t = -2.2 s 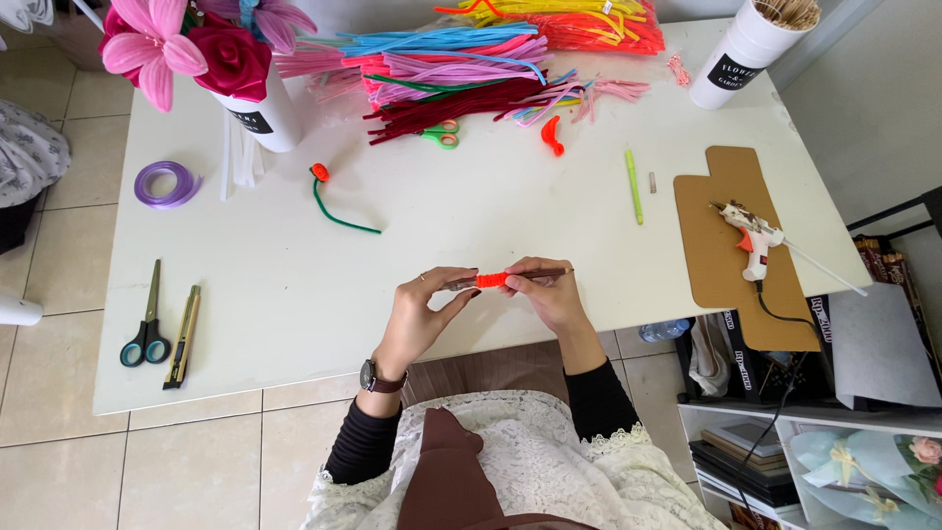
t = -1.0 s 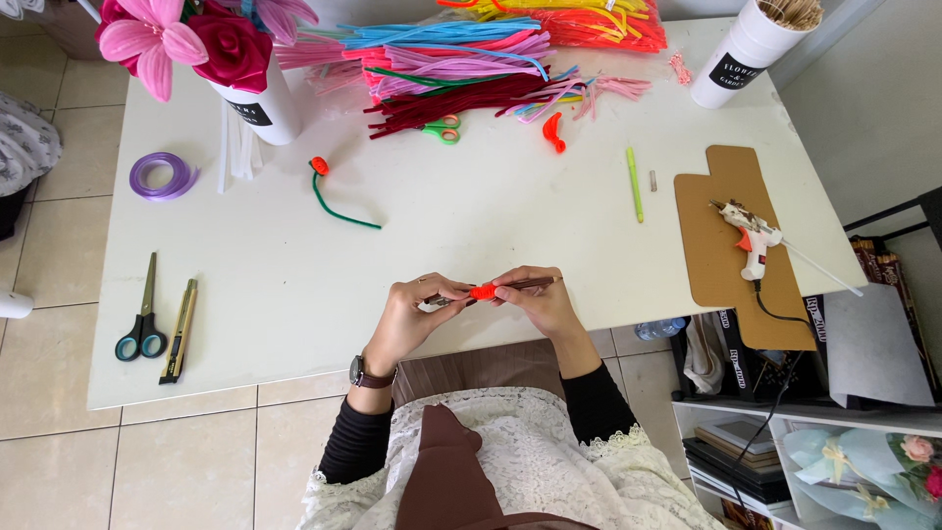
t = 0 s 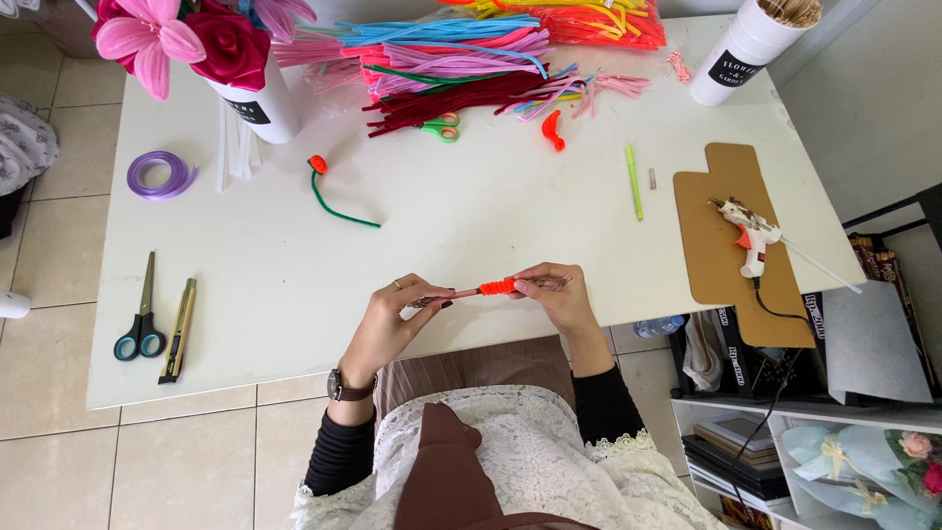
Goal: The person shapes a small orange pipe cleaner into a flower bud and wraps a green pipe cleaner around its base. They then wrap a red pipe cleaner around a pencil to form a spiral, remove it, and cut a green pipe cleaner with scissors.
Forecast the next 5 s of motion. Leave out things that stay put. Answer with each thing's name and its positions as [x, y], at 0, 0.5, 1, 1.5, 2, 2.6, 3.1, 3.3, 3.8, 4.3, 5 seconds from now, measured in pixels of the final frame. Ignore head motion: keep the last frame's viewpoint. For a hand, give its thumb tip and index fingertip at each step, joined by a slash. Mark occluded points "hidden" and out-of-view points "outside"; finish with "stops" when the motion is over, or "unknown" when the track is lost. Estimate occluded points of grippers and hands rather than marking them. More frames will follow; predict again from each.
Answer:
slim pink-brown pen: [474, 291] [468, 292] [459, 293] [424, 283] [409, 190] [369, 138] [336, 119] [332, 118] [409, 207] [470, 290] [461, 252]
orange-red pipe cleaner coil: [497, 287] [481, 291] [484, 290] [480, 272] [446, 178] [406, 121] [375, 98] [370, 96] [451, 200] [517, 300] [500, 246]
long green pipe cleaner: [436, 79] [436, 79] [436, 79] [436, 79] [436, 79] [436, 79] [431, 71] [439, 73] [455, 68] [478, 0] [546, 109]
left hand: [442, 304]/[454, 294] [464, 299]/[469, 290] [465, 294]/[465, 296] [458, 279]/[463, 278] [428, 196]/[433, 167] [397, 132]/[399, 119] [363, 107]/[369, 93] [359, 105]/[365, 91] [437, 203]/[443, 199] [498, 295]/[498, 294] [489, 254]/[490, 245]
right hand: [515, 285]/[516, 278] [497, 290]/[498, 281] [498, 289]/[497, 281] [488, 271]/[487, 263] [456, 172]/[455, 167] [413, 112]/[412, 108] [414, 67]/[410, 65] [432, 41]/[425, 38] [437, 69]/[436, 65] outside [570, 94]/[575, 94]

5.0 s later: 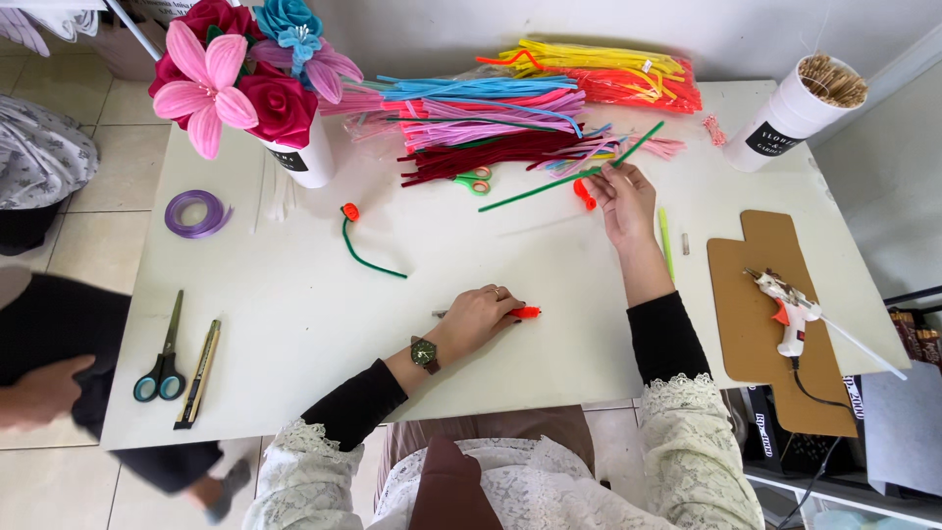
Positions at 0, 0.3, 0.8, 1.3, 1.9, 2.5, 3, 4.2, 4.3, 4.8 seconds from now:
long green pipe cleaner: [580, 175] [552, 158] stops
green pipe cleaner stem with orange bud: [356, 256] [356, 256] [356, 256] [350, 258] [386, 228] [553, 262] [561, 277] [562, 291] stops
small green-handled scissors: [471, 181] [471, 181] [471, 181] [480, 192] [519, 229] [570, 301] [581, 315] [581, 329] [584, 333] [586, 335]
left hand: [514, 321]/[516, 311] [516, 318]/[517, 301] [349, 268]/[371, 243] [357, 273]/[375, 264] [386, 217]/[398, 207] [563, 258]/[574, 255] [579, 270]/[586, 265] [577, 285]/[587, 280] stops
right hand: [606, 166]/[611, 166] [588, 164]/[579, 165] [494, 200]/[488, 192] [486, 201]/[492, 194] [530, 256]/[528, 242] [585, 332]/[587, 305] [591, 346]/[587, 324] [591, 352]/[592, 330] [593, 355]/[592, 335] [594, 358]/[594, 342]

